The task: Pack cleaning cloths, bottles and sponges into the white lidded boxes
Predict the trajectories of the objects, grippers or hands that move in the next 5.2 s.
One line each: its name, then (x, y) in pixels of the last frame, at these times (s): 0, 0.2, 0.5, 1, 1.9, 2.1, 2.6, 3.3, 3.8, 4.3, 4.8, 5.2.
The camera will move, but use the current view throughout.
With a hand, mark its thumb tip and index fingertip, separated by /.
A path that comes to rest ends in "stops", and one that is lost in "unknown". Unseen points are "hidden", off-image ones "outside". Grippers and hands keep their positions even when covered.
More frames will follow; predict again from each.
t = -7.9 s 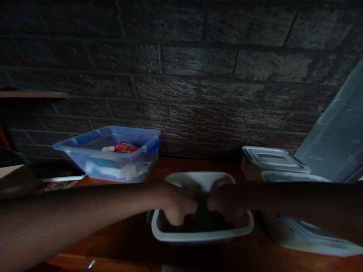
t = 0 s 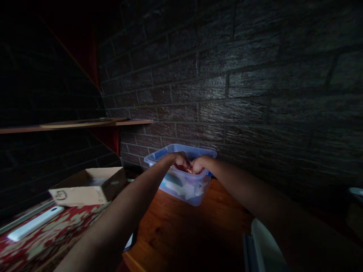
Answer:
red roll of garbage bags: (187, 167) (186, 164) (185, 144) (258, 126) hidden hidden outside outside outside outside outside outside
left hand: (192, 163)/(190, 164) (192, 156)/(190, 155) (191, 139)/(188, 139) (252, 117)/(238, 116) unknown

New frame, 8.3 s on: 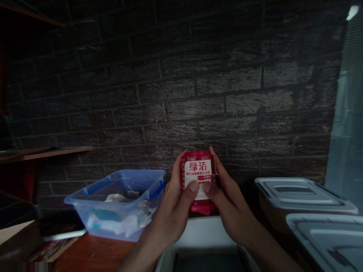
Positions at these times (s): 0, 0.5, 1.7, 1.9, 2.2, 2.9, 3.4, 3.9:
red roll of garbage bags: (199, 180) (199, 176) (200, 166) (195, 168) (196, 165) (194, 173) (191, 173) (195, 174)
left hand: (196, 178)/(187, 153) (184, 172)/(184, 153) (189, 177)/(181, 146) (195, 174)/(185, 147) (194, 171)/(190, 149) (179, 164)/(186, 154) (173, 162)/(178, 150) (174, 161)/(179, 150)
right hand: (205, 183)/(212, 150) (202, 189)/(210, 151) (212, 173)/(214, 148) (203, 182)/(209, 149) (200, 181)/(202, 154) (190, 193)/(196, 159) (191, 193)/(196, 161) (193, 188)/(196, 165)

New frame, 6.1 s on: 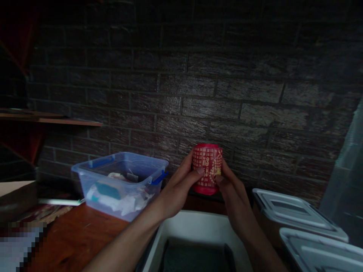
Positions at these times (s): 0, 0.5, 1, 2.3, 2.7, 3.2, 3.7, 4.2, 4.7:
red roll of garbage bags: (207, 168) (205, 165) (207, 166) (205, 165) (199, 166) (199, 168) (204, 168) (209, 182) (209, 175)
left hand: (203, 167)/(203, 147) (208, 168)/(206, 151) (207, 165)/(205, 149) (210, 171)/(194, 143) (203, 165)/(195, 149) (202, 164)/(198, 150) (215, 188)/(205, 149) (207, 201)/(216, 163) (213, 203)/(211, 152)
right hand: (218, 174)/(219, 153) (210, 179)/(217, 151) (207, 179)/(212, 154) (204, 183)/(215, 156) (203, 185)/(213, 155) (212, 178)/(211, 157) (204, 186)/(211, 157) (209, 188)/(214, 156) (208, 189)/(214, 156)

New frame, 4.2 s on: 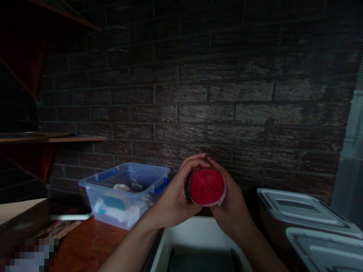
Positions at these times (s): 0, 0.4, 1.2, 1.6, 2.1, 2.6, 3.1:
red roll of garbage bags: (206, 186) (205, 179) (199, 175) (202, 179) (202, 177) (201, 177) (197, 169)
left hand: (205, 205)/(209, 167) (210, 207)/(205, 156) (200, 168)/(200, 159) (192, 164)/(207, 168) (191, 163)/(206, 165) (190, 163)/(206, 164) (188, 165)/(208, 173)
right hand: (207, 192)/(209, 160) (207, 193)/(209, 160) (205, 184)/(211, 160) (213, 176)/(209, 161) (212, 181)/(209, 162) (214, 185)/(209, 161) (206, 184)/(210, 159)

